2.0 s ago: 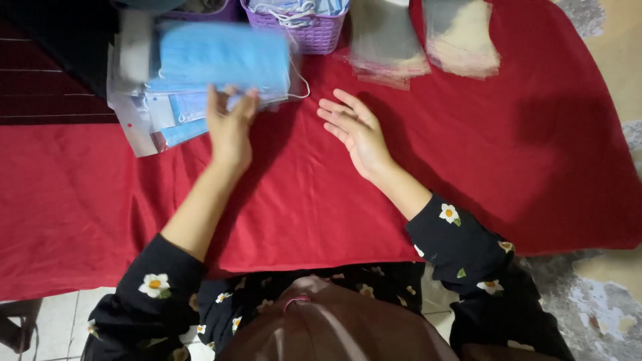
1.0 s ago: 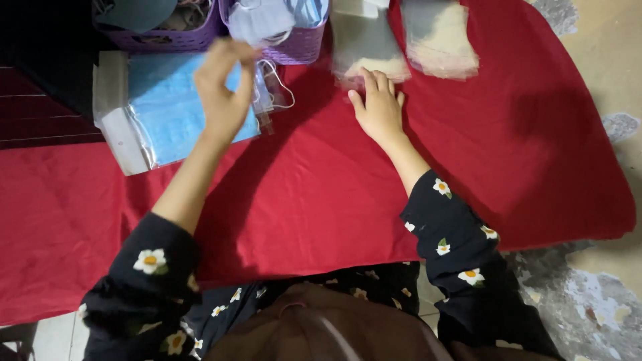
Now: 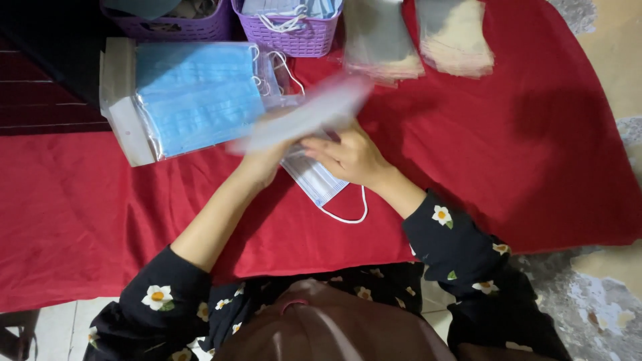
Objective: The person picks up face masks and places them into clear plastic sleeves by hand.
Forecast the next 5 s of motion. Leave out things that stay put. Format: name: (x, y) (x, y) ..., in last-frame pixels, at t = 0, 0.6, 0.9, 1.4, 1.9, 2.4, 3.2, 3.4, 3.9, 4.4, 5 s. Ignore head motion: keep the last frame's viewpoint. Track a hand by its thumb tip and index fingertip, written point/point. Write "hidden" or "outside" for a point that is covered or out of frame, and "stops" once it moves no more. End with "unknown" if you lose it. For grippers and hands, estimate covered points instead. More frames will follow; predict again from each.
periwinkle face mask: (309, 166) (309, 166) (309, 166) (309, 166) (309, 166) (339, 89) (325, 163) (324, 168) (367, 153) (348, 180) (326, 145)
clear plastic sleeve with white header: (301, 115) (244, 130) (244, 128) (220, 120) (209, 113) (197, 109) (187, 111) (189, 110) (196, 109) (202, 110) (217, 117)
left hand: (317, 120)/(318, 118) (291, 106)/(290, 117) (286, 103)/(284, 119) (276, 97)/(286, 97) (237, 86)/(240, 82) (219, 82)/(224, 76) (214, 76)/(216, 76) (218, 78)/(219, 78) (221, 80)/(218, 75) (225, 85)/(236, 87) (253, 87)/(263, 96)
right hand: (308, 151)/(302, 141) (317, 124)/(317, 116) (313, 130)/(320, 100) (309, 133)/(320, 94) (308, 145)/(315, 106) (373, 103)/(357, 96) (326, 145)/(324, 122) (324, 153)/(329, 148) (360, 144)/(333, 81) (336, 160)/(323, 147) (329, 115)/(332, 99)

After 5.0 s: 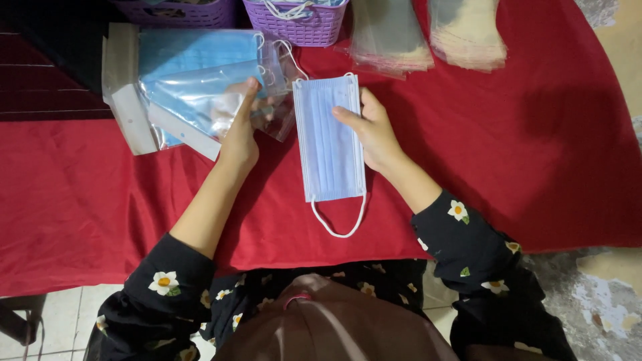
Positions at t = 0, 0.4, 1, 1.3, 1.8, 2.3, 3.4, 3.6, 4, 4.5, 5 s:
periwinkle face mask: (329, 138) (322, 150) (317, 167) (317, 166) (315, 154) (302, 132) (290, 111) (289, 108) (248, 84) (253, 81) (268, 81)
clear plastic sleeve with white header: (219, 106) (220, 107) (237, 102) (240, 100) (239, 106) (240, 104) (274, 93) (274, 88) (234, 75) (239, 72) (256, 70)
left hand: (257, 77)/(266, 87) (269, 81)/(270, 89) (290, 95)/(284, 77) (298, 99)/(291, 79) (299, 103)/(280, 74) (293, 86)/(268, 77) (302, 99)/(277, 97) (303, 103)/(280, 100) (263, 79)/(242, 78) (281, 91)/(254, 84) (302, 104)/(274, 94)
right hand: (333, 108)/(338, 91) (318, 116)/(318, 109) (307, 123)/(303, 130) (309, 120)/(303, 129) (318, 124)/(318, 134) (310, 128)/(313, 137) (309, 134)/(313, 129) (311, 130)/(317, 122) (328, 114)/(326, 116) (315, 130)/(312, 127) (312, 129)/(315, 128)

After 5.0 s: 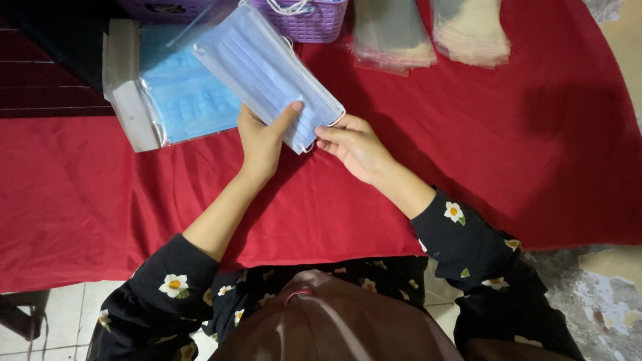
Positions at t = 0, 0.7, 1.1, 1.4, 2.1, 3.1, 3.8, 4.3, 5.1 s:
periwinkle face mask: (269, 77) (262, 76) (256, 74) (258, 73) (255, 73) (249, 74) (192, 50) (209, 60) (209, 60)
clear plastic sleeve with white header: (256, 66) (240, 59) (238, 59) (238, 59) (235, 60) (234, 66) (174, 46) (197, 58) (197, 58)
left hand: (303, 101)/(274, 90) (294, 101)/(274, 92) (293, 96)/(261, 81) (293, 92)/(260, 78) (289, 96)/(256, 82) (290, 97)/(281, 103) (158, 60)/(137, 59) (333, 4)/outside outside
right hand: (313, 125)/(316, 124) (316, 121)/(319, 119) (307, 128)/(307, 131) (315, 132)/(310, 117) (318, 119)/(315, 117) (328, 107)/(325, 99) (367, 80)/(370, 55) (369, 82)/(371, 59) (371, 82)/(373, 61)

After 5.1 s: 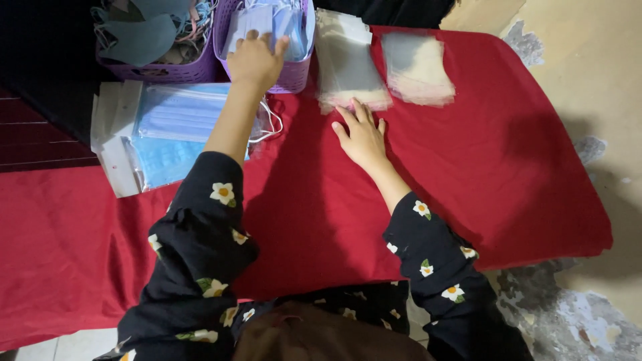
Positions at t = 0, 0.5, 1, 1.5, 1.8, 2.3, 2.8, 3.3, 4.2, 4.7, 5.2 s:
periwinkle face mask: (253, 26) (258, 22) (309, 161) (281, 167) (281, 167) (281, 167) (283, 161) (297, 134) (274, 169) (270, 175) (262, 182)
clear plastic sleeve with white header: (348, 60) (348, 60) (349, 66) (298, 99) (266, 116) (248, 104) (252, 110) (251, 110) (254, 113) (198, 110) (233, 114)
left hand: (286, 35)/(270, 35) (257, 13)/outside (283, 174)/(280, 174) (276, 134)/(283, 117) (259, 133)/(227, 89) (246, 123)/(202, 90) (229, 115)/(202, 92) (233, 117)/(201, 89) (253, 128)/(210, 94) (263, 136)/(212, 100) (266, 142)/(209, 102)
right hand: (336, 124)/(337, 106) (335, 123)/(337, 106) (341, 125)/(356, 96) (308, 149)/(292, 132) (295, 158)/(275, 149) (313, 142)/(323, 120) (321, 140)/(338, 136) (351, 102)/(347, 90) (315, 131)/(315, 121) (311, 136)/(313, 131) (291, 158)/(286, 152)

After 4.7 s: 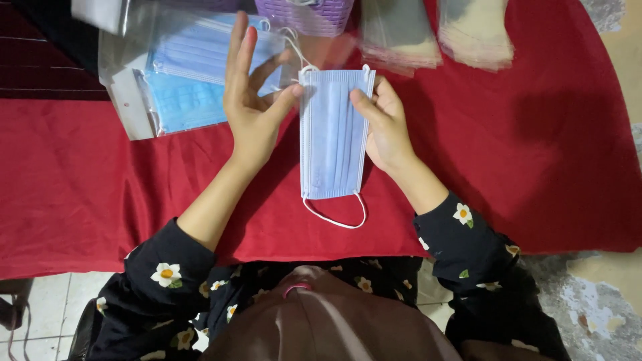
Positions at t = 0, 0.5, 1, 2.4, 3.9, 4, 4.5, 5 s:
periwinkle face mask: (334, 133) (325, 142) (322, 156) (318, 182) (321, 107) (311, 92) (260, 54) (276, 64)
clear plastic sleeve with white header: (236, 42) (278, 52) (303, 63) (309, 80) (310, 68) (295, 55) (241, 41) (261, 49)
left hand: (301, 85)/(250, 32) (305, 92)/(246, 33) (302, 94)/(252, 28) (297, 95)/(253, 30) (321, 98)/(322, 76) (299, 86)/(292, 55) (241, 60)/(208, 24) (260, 68)/(220, 26)
right hand: (354, 91)/(356, 85) (328, 115)/(321, 106) (328, 114)/(306, 122) (310, 136)/(292, 145) (321, 103)/(321, 117) (321, 108)/(318, 118) (342, 104)/(328, 95) (330, 113)/(324, 117)

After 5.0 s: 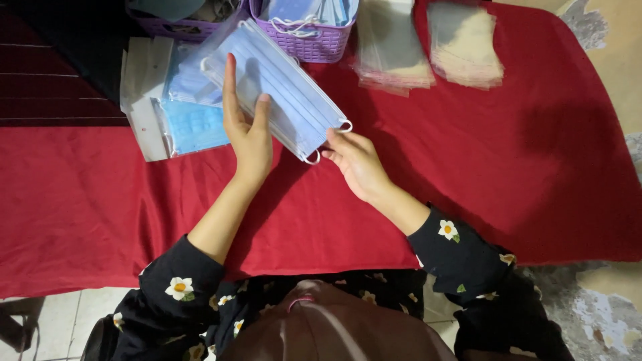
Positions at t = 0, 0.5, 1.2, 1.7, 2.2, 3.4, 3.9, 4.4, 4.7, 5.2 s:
periwinkle face mask: (278, 90) (290, 93) (291, 92) (293, 92) (306, 82) (232, 81) (225, 80) stops
clear plastic sleeve with white header: (265, 77) (279, 80) (280, 80) (283, 79) (295, 67) (221, 76) (215, 77) stops
left hand: (264, 94)/(229, 59) (298, 114)/(274, 74) (305, 120)/(276, 75) (309, 120)/(277, 74) (329, 136)/(321, 97) (277, 107)/(241, 75) (274, 56)/(277, 46) (294, 7)/(276, 8) (271, 7)/outside outside
right hand: (329, 132)/(324, 136) (323, 133)/(337, 119) (331, 125)/(326, 123) (327, 128)/(319, 126) (335, 128)/(330, 123) (344, 122)/(328, 106) (363, 97)/(361, 82) (378, 94)/(388, 72) stops

